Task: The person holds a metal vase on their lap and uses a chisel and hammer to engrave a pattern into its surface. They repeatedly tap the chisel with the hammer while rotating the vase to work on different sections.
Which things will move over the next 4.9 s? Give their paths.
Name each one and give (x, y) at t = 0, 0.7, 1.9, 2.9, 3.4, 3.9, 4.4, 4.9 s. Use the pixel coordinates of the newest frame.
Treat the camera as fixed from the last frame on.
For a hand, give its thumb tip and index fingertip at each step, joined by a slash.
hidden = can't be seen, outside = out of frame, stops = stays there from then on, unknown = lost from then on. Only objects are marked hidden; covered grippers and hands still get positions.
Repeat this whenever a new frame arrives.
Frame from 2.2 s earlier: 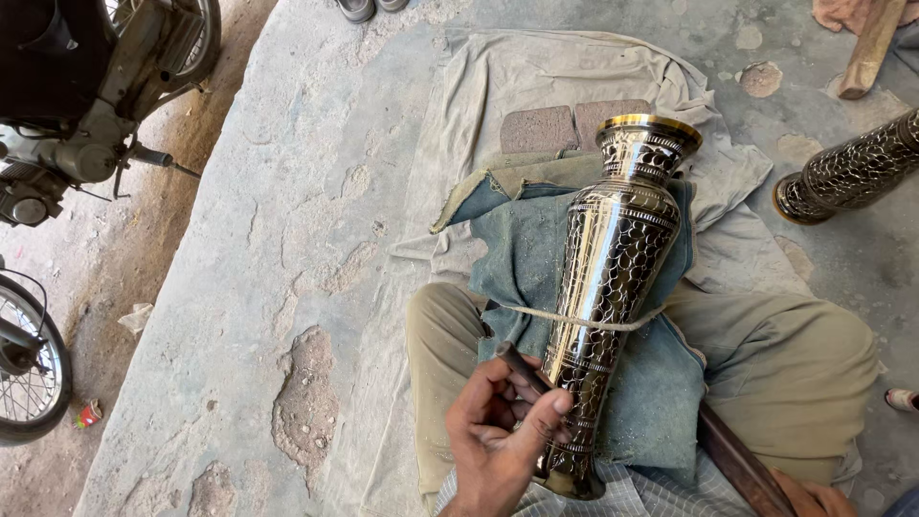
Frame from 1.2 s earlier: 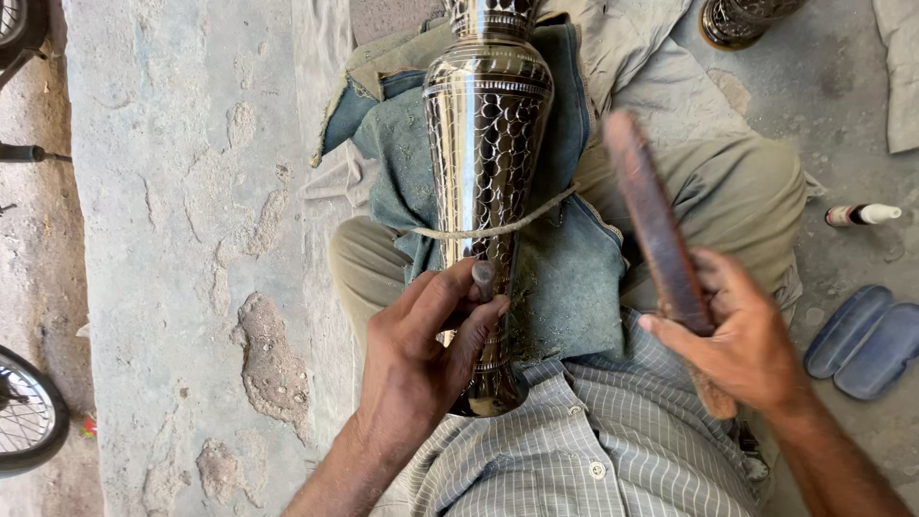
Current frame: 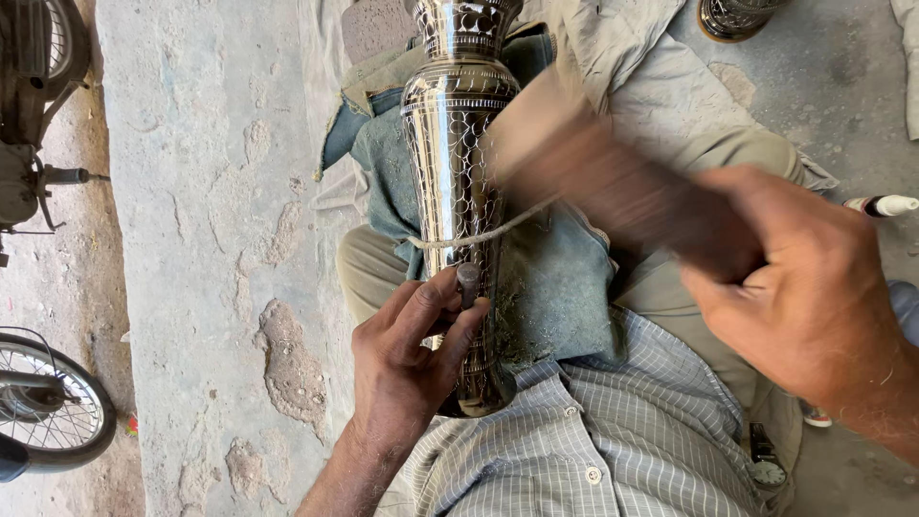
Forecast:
small steel chisel: (467, 286) (479, 285) (499, 291) (479, 281) (496, 282) (517, 284) (527, 284) (536, 287)
dark wooden hammer stick: (639, 194) (680, 169) (645, 248) (828, 185) (594, 235) (583, 229) (586, 227) (756, 131)
left hand: (480, 312)/(464, 272) (485, 315)/(471, 269) (499, 321)/(499, 268) (497, 311)/(480, 268) (507, 310)/(491, 262) (525, 316)/(517, 268) (530, 320)/(531, 265) (533, 325)/(537, 272)
right hand: (682, 252)/(685, 212) (698, 288)/(698, 230) (707, 291)/(704, 243) (721, 311)/(725, 229) (720, 266)/(679, 216) (710, 274)/(673, 208) (698, 275)/(661, 200) (745, 293)/(722, 221)

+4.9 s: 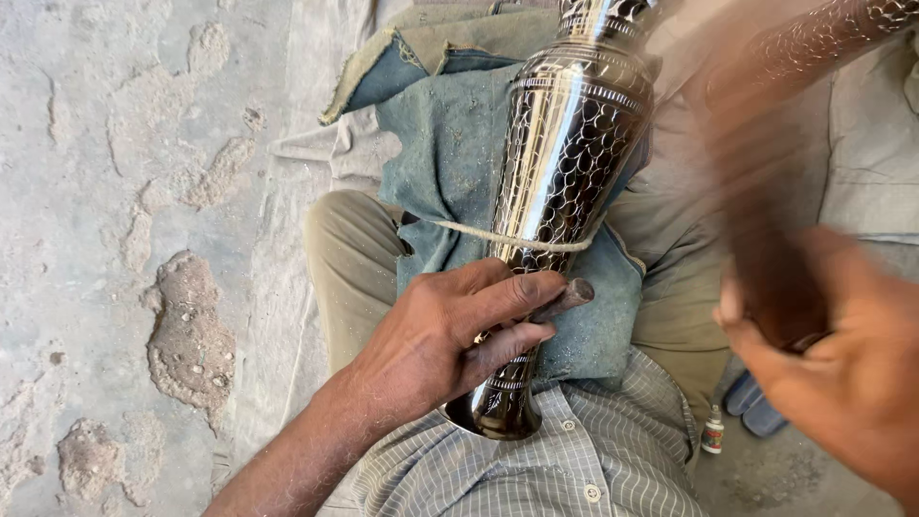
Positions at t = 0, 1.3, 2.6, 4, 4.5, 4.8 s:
small steel chisel: (560, 302) (569, 315) (563, 310) (482, 244) (494, 260) (496, 251)
dark wooden hammer stick: (761, 201) (892, 291) (740, 314) (654, 190) (668, 157) (701, 135)
left hand: (550, 339)/(563, 287) (551, 349)/(583, 302) (549, 343)/(575, 294) (497, 283)/(483, 222) (507, 291)/(492, 243) (504, 286)/(493, 239)
right hand: (716, 338)/(714, 272) (819, 358)/(827, 341) (806, 350)/(824, 317) (774, 267)/(755, 186) (773, 275)/(747, 212) (763, 273)/(743, 200)

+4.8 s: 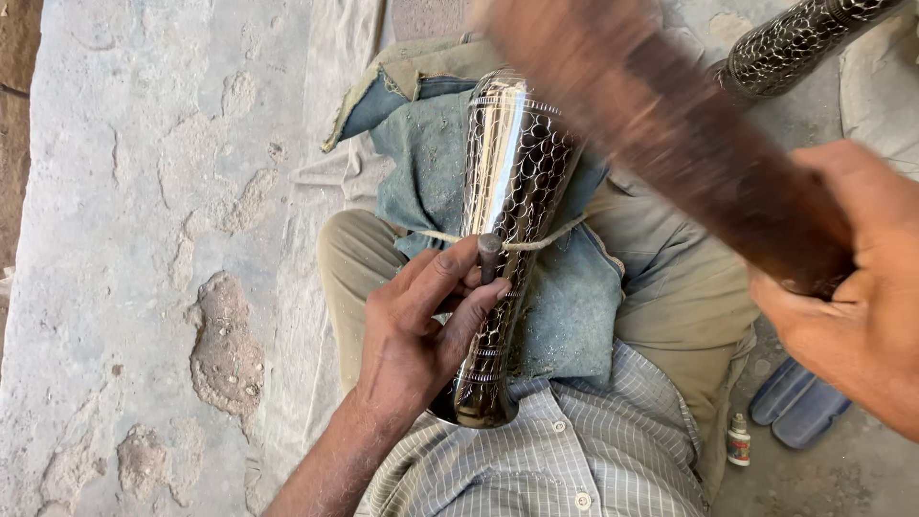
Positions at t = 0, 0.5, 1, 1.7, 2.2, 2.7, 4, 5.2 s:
small steel chisel: (488, 258) (492, 267) (500, 261) (518, 268) (523, 280) (539, 276) (541, 284) (392, 346)
dark wooden hammer stick: (682, 136) (642, 239) (629, 184) (584, 215) (576, 239) (794, 135) (740, 285) (654, 351)
left hand: (498, 293)/(483, 247) (504, 294)/(486, 244) (510, 297)/(497, 243) (521, 307)/(517, 250) (525, 313)/(528, 260) (532, 308)/(543, 255) (532, 318)/(560, 259) (426, 360)/(402, 329)
right hand: (758, 269)/(730, 197) (773, 292)/(731, 220) (734, 262)/(736, 198) (689, 284)/(674, 214) (705, 281)/(697, 231) (722, 295)/(737, 247) (822, 330)/(832, 306) (567, 398)/(582, 332)

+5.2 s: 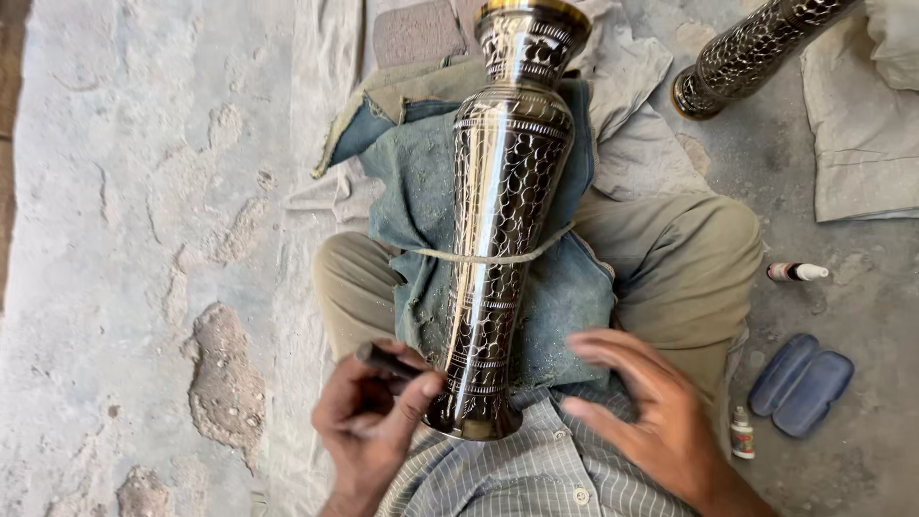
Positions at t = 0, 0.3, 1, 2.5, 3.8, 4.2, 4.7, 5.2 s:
small steel chisel: (393, 365) (406, 342) (455, 283) (506, 296) (556, 298) (341, 274) (522, 322) (488, 314)
dark wooden hammer stick: (652, 351) (631, 370) (630, 366) (546, 266) (885, 323) (711, 382) (736, 309) (653, 272)
left hand: (428, 377)/(402, 347) (441, 349)/(416, 326) (479, 318)/(470, 281) (511, 324)/(521, 271) (535, 329)/(567, 283) (370, 289)/(353, 268) (514, 359)/(516, 320) (490, 344)/(486, 297)
right hand: (570, 403)/(580, 337) (483, 387)/(479, 297) (616, 389)/(626, 310) (633, 317)/(647, 267) (772, 383)/(791, 384) (688, 420)/(694, 395) (686, 388)/(704, 355) (656, 371)/(675, 327)

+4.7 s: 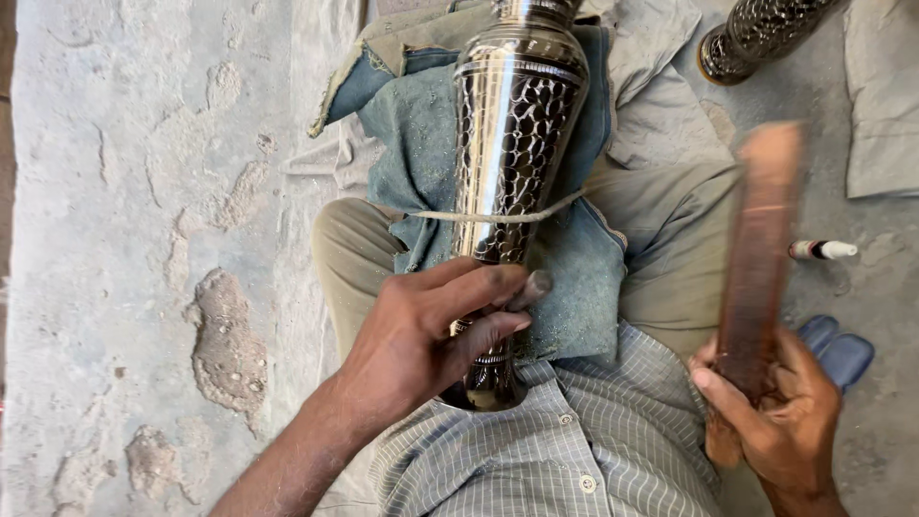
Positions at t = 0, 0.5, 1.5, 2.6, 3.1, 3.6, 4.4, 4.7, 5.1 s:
small steel chisel: (526, 293) (491, 285) (490, 293) (500, 293) (516, 294) (529, 292) (541, 296) (546, 290) (534, 301)
dark wooden hammer stick: (752, 287) (664, 246) (639, 238) (648, 237) (672, 254) (709, 248) (841, 276) (764, 217) (703, 285)
left hand: (516, 331)/(520, 291) (492, 315)/(490, 266) (486, 325)/(482, 279) (495, 331)/(500, 277) (510, 331)/(513, 277) (518, 328)/(527, 272) (520, 335)/(537, 281) (523, 326)/(537, 276) (513, 333)/(534, 283)
right hand: (694, 367)/(714, 334) (664, 349)/(686, 305) (705, 334)/(697, 270) (701, 313)/(700, 260) (722, 334)/(724, 281) (744, 326)/(748, 285) (748, 337)/(761, 314) (741, 337)/(745, 307) (736, 347)/(746, 309)

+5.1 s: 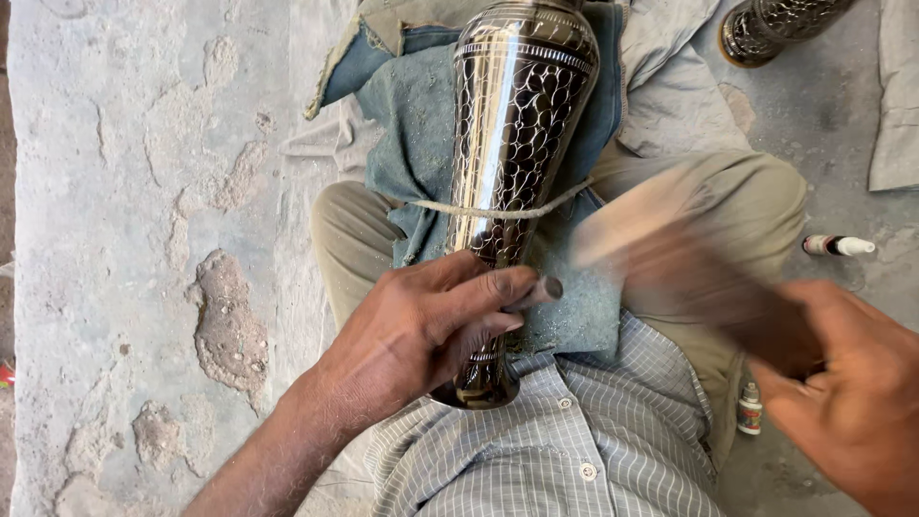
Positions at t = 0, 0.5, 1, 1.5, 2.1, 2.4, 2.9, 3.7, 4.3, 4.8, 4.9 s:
small steel chisel: (534, 294) (541, 297) (562, 305) (575, 321) (585, 338) (590, 350) (585, 319) (589, 330) (584, 341) (557, 289) (554, 285)
dark wooden hammer stick: (711, 280) (829, 322) (853, 340) (733, 375) (875, 392) (918, 415) outside (837, 390) (751, 375) (768, 279) (750, 289)
left hand: (511, 327)/(534, 276) (531, 333)/(563, 280) (539, 334)/(584, 287) (543, 340)/(594, 304) (558, 354)/(611, 323) (553, 375)/(619, 341) (559, 351)/(608, 303) (557, 350)/(611, 317) (559, 351)/(605, 324) (527, 325)/(554, 277) (523, 320)/(550, 267)
right hand: (741, 344)/(754, 307) (718, 391)/(750, 342) (715, 403)/(749, 363) (735, 435)/(757, 393) (766, 447)/(788, 408) (780, 451)/(811, 416) (771, 449)/(802, 414) (770, 449)/(794, 412) (722, 428)/(755, 389) (698, 380)/(721, 339) (715, 363)/(742, 321)

